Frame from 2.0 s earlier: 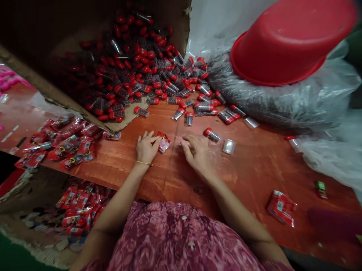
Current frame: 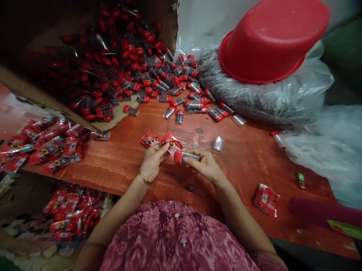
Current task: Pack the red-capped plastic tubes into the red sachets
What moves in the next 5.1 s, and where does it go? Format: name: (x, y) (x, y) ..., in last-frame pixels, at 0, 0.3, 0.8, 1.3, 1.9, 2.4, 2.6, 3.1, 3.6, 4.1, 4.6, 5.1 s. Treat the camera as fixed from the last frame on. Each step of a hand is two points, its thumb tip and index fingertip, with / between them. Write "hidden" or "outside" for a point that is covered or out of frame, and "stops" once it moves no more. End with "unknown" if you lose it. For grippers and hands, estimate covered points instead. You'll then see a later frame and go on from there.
red printed sachet: (172, 143) (174, 143) (170, 142) (164, 146) (163, 140) (117, 137) (87, 153) stops
red-capped plastic tube: (186, 157) (187, 156) (185, 152) (177, 151) (165, 141) hidden hidden hidden hidden hidden hidden hidden
red printed sachet: hidden hidden hidden hidden hidden (151, 141) (151, 141) (151, 141) (152, 141) (152, 141) (157, 136) (158, 140)
left hand: (172, 144)/(169, 146) (179, 148)/(174, 146) (179, 147)/(177, 147) (175, 145)/(176, 146) (172, 142)/(177, 147) (124, 132)/(131, 132) (84, 143)/(100, 139) (155, 143)/(153, 138) (152, 141)/(154, 137) (149, 138)/(150, 136) (156, 138)/(158, 140) (159, 139)/(156, 142)
right hand: (182, 158)/(183, 159) (183, 157)/(184, 158) (184, 152)/(183, 153) (175, 153)/(175, 154) (171, 150)/(175, 149) (190, 116)/(196, 113) (203, 115)/(208, 111) (181, 145)/(180, 137) (154, 139)/(156, 138) (160, 138)/(161, 138) (164, 136)/(167, 147) (177, 144)/(181, 144)

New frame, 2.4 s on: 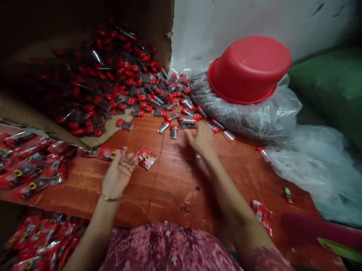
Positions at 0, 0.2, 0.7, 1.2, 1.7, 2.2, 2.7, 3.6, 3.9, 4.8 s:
red printed sachet: (109, 154) (72, 173) stops
red printed sachet: (146, 157) (146, 157) (146, 157) (147, 158) (147, 158) (153, 155) (154, 160) (158, 164) (160, 166) (160, 162)
red-capped plastic tube: hidden hidden (178, 160) (183, 160) (183, 160) (183, 160) (181, 159) (183, 178) (181, 177) (169, 170)
left hand: (117, 150)/(125, 150) (70, 163)/(89, 157) (150, 160)/(148, 154) (147, 159)/(149, 153) (144, 155)/(145, 152) (152, 158)/(154, 159) (156, 159)/(152, 161) (163, 163)/(161, 166) (164, 165)/(163, 167) (169, 169)/(168, 167)
right hand: (186, 133)/(191, 130) (197, 131)/(201, 127) (177, 162)/(176, 154) (149, 157)/(151, 155) (155, 156)/(156, 155) (160, 155)/(163, 166) (173, 161)/(176, 160) (184, 181)/(182, 179) (180, 180)/(180, 179) (171, 174)/(169, 171)

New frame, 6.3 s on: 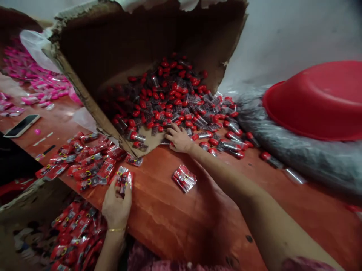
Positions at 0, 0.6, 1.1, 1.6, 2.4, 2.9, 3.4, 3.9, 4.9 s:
bunch of red-capped plastic tubes: (173, 134) (226, 159) (222, 158) stops
red printed sachet: (184, 178) (184, 178) (182, 189) (193, 187) (195, 193) (199, 200) (206, 209) (215, 207) (185, 190)
red-capped plastic tube: hidden (214, 173) (217, 180) (217, 180) (217, 200) (227, 210) (236, 234) (234, 228) (188, 192)
left hand: (127, 184)/(116, 176) (193, 183)/(189, 173) (180, 183)/(180, 175) (190, 194)/(188, 188) (198, 190)/(191, 195) (199, 189)/(196, 194) (210, 199)/(207, 208) (222, 214)/(213, 203) (180, 184)/(183, 189)
right hand: (170, 145)/(164, 136) (218, 181)/(215, 161) (201, 192)/(197, 194) (201, 192)/(202, 199) (223, 202)/(214, 186) (221, 209)/(227, 210) (230, 232)/(228, 229) (228, 225)/(225, 223) (223, 197)/(222, 196)

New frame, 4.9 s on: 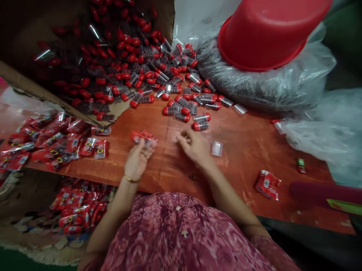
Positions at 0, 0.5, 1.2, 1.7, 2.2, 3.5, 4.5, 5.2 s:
red printed sachet: (144, 138) (87, 141) (87, 141) (87, 141) (87, 141) (87, 141) (87, 141) hidden
red printed sachet: (142, 141) (142, 141) (159, 136) (159, 145) (159, 142) (164, 142) (165, 138) (101, 142)
red-capped plastic tube: (200, 126) (183, 137) (188, 138) (188, 138) (187, 143) (179, 153) (174, 148) hidden
red-capped plastic tube: (202, 118) (202, 118) (202, 118) (202, 118) (202, 118) (202, 118) (202, 118) (195, 123)
left hand: (142, 137)/(145, 140) (153, 143)/(150, 138) (161, 143)/(155, 136) (162, 141)/(160, 145) (159, 136)/(158, 141) (173, 144)/(169, 143) (173, 141)/(176, 141) (97, 139)/(110, 138)
right hand: (178, 136)/(180, 137) (180, 142)/(185, 133) (165, 135)/(168, 146) (170, 143)/(166, 151) (194, 143)/(187, 144) (184, 150)/(179, 156) (178, 148)/(176, 148) (191, 129)/(191, 121)

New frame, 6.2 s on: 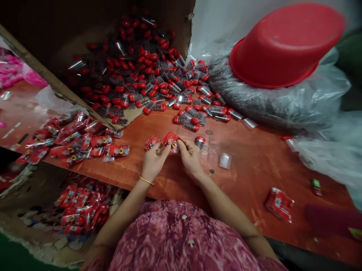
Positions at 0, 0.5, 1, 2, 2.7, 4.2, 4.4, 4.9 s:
red printed sachet: (171, 142) (168, 142) (170, 142) (176, 146) (172, 147) (134, 142) (100, 152) (102, 153)
red-capped plastic tube: (199, 143) (199, 142) (196, 147) (189, 162) (181, 157) hidden hidden hidden
red-capped plastic tube: hidden hidden hidden hidden hidden hidden (188, 131) (195, 147)
right hand: (177, 140)/(177, 149) (190, 142)/(197, 143) (195, 149)/(192, 147) (193, 155)/(195, 170) (186, 152)/(183, 158) (178, 133)/(180, 135) (192, 134)/(188, 130) (192, 148)/(189, 147)

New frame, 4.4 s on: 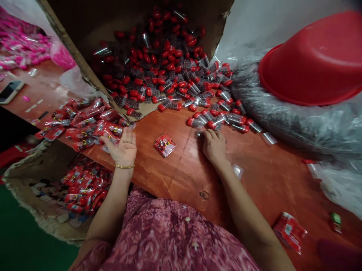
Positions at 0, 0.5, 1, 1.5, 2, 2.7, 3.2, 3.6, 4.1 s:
red printed sachet: (165, 145) (165, 145) (184, 144) (187, 144) (185, 144) (190, 146) (185, 143) (173, 141) (108, 135)
red-capped plastic tube: (203, 135) (209, 153) (215, 150) (214, 148) (210, 153) (201, 160) (193, 152) (177, 144) hidden
left hand: (109, 132)/(127, 130) (167, 144)/(167, 141) (180, 147)/(178, 144) (187, 143)/(182, 145) (185, 142)/(181, 147) (194, 150)/(191, 149) (193, 148)/(189, 148) (187, 147)/(184, 149) (102, 133)/(116, 131)
right hand: (206, 138)/(202, 133) (204, 153)/(201, 152) (188, 143)/(188, 154) (208, 149)/(215, 147) (212, 156)/(212, 156) (205, 163)/(204, 159) (194, 156)/(194, 155) (183, 152)/(189, 153) (194, 131)/(193, 126)

